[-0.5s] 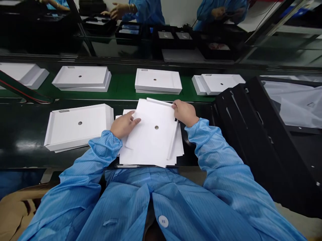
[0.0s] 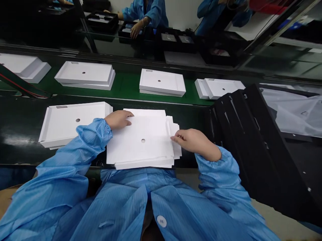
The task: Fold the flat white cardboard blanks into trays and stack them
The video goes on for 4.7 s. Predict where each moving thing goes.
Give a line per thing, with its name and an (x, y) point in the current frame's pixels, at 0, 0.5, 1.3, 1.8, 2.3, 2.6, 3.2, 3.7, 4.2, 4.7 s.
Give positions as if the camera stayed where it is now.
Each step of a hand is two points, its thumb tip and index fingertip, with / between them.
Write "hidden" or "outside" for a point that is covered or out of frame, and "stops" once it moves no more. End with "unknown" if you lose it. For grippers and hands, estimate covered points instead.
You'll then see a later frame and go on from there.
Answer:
white cardboard tray blank with a round hole: (143, 140) (143, 148) (142, 156) (143, 152) (143, 152) (143, 152) (143, 153) stops
left hand: (129, 123)/(132, 117) (130, 130)/(135, 124) (134, 152)/(132, 145) (135, 133)/(135, 134) (133, 132)/(133, 134) (132, 132)/(133, 134) (137, 150)/(137, 141) (140, 149)/(138, 140) (144, 146)/(144, 138) (142, 139)/(143, 141)
right hand: (173, 133)/(177, 137) (164, 134)/(162, 126) (163, 151)/(162, 147) (167, 141)/(167, 132) (167, 136)/(166, 132) (167, 135)/(165, 131) (165, 144)/(166, 138) (150, 150)/(153, 137) (153, 145)/(152, 137) (155, 139)/(153, 140)

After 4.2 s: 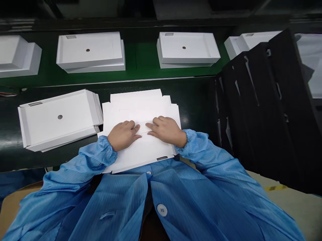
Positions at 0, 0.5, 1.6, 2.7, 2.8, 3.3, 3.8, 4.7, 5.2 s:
left hand: (140, 136)/(139, 127) (136, 129)/(137, 131) (135, 128)/(135, 121) (130, 126)/(132, 124) (130, 125)/(131, 124) (130, 125)/(130, 123) (131, 128)/(132, 124) stops
right hand: (148, 134)/(147, 125) (150, 127)/(149, 128) (147, 126)/(148, 122) (155, 122)/(153, 120) (156, 121)/(154, 120) (156, 120)/(156, 119) (157, 123)/(154, 118) (157, 121)/(157, 118) (158, 120)/(156, 118)

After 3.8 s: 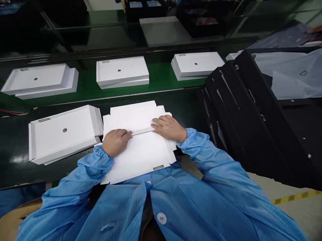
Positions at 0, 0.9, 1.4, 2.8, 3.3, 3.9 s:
left hand: (131, 136)/(132, 133) (130, 137)/(132, 132) (130, 136)/(131, 131) (130, 137)/(132, 132) (130, 137)/(132, 132) (119, 142)/(119, 134)
right hand: (154, 131)/(152, 126) (155, 129)/(155, 127) (156, 128)/(154, 126) (158, 130)/(158, 132) (158, 130)/(159, 131) (138, 138)/(134, 132)

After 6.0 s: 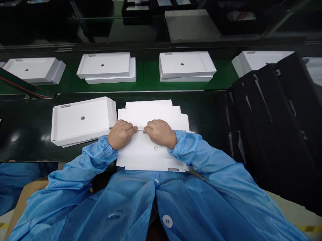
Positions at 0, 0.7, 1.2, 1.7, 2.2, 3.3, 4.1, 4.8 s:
white cardboard tray blank with a round hole: (155, 149) (148, 147) (147, 147) (151, 146) (148, 147) (152, 133) (153, 136) (154, 139)
left hand: (133, 128)/(137, 129) (131, 130)/(133, 128) (132, 129)/(135, 130) (130, 128)/(131, 130) (126, 129)/(126, 130) (131, 111)/(127, 105) (142, 109)/(145, 101) (136, 114)/(137, 108)
right hand: (142, 131)/(147, 131) (170, 126)/(169, 129) (165, 130)/(166, 129) (167, 126)/(166, 128) (175, 124)/(172, 126) (190, 141)/(186, 138) (164, 108)/(165, 102) (167, 112)/(167, 109)

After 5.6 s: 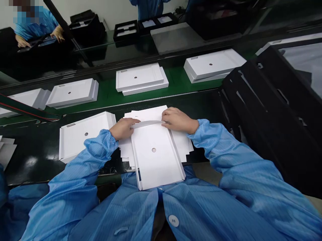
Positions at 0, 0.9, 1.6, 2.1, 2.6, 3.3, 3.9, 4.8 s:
left hand: (133, 129)/(139, 125) (147, 138)/(146, 130) (143, 132)/(145, 132) (143, 128)/(143, 125) (146, 128)/(145, 120) (143, 126)/(143, 123) (142, 128)/(143, 123) (139, 131)/(143, 126)
right hand: (163, 126)/(163, 124) (154, 136)/(154, 130) (153, 128)/(153, 130) (151, 124)/(150, 123) (149, 126)/(150, 122) (154, 123)/(150, 120) (152, 124)/(153, 122) (153, 124)/(154, 125)

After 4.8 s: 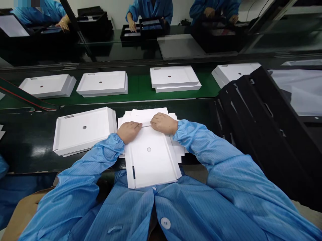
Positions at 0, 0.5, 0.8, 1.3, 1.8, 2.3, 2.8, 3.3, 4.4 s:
white cardboard tray blank with a round hole: (149, 150) (150, 151) (150, 151) (152, 151) (148, 142) (146, 123) (86, 133) hidden (87, 127)
left hand: (138, 129)/(142, 125) (134, 127)/(136, 126) (133, 128)/(136, 126) (132, 126)/(137, 124) (123, 121)/(122, 113) (120, 158)/(123, 143) (52, 142)/(59, 137) unknown
right hand: (153, 124)/(154, 125) (155, 123)/(157, 124) (152, 127)/(155, 125) (154, 123)/(158, 123) (161, 113)/(161, 115) (175, 104)/(174, 108) (163, 139)/(160, 135) (167, 137)/(165, 138) (167, 138)/(165, 139)

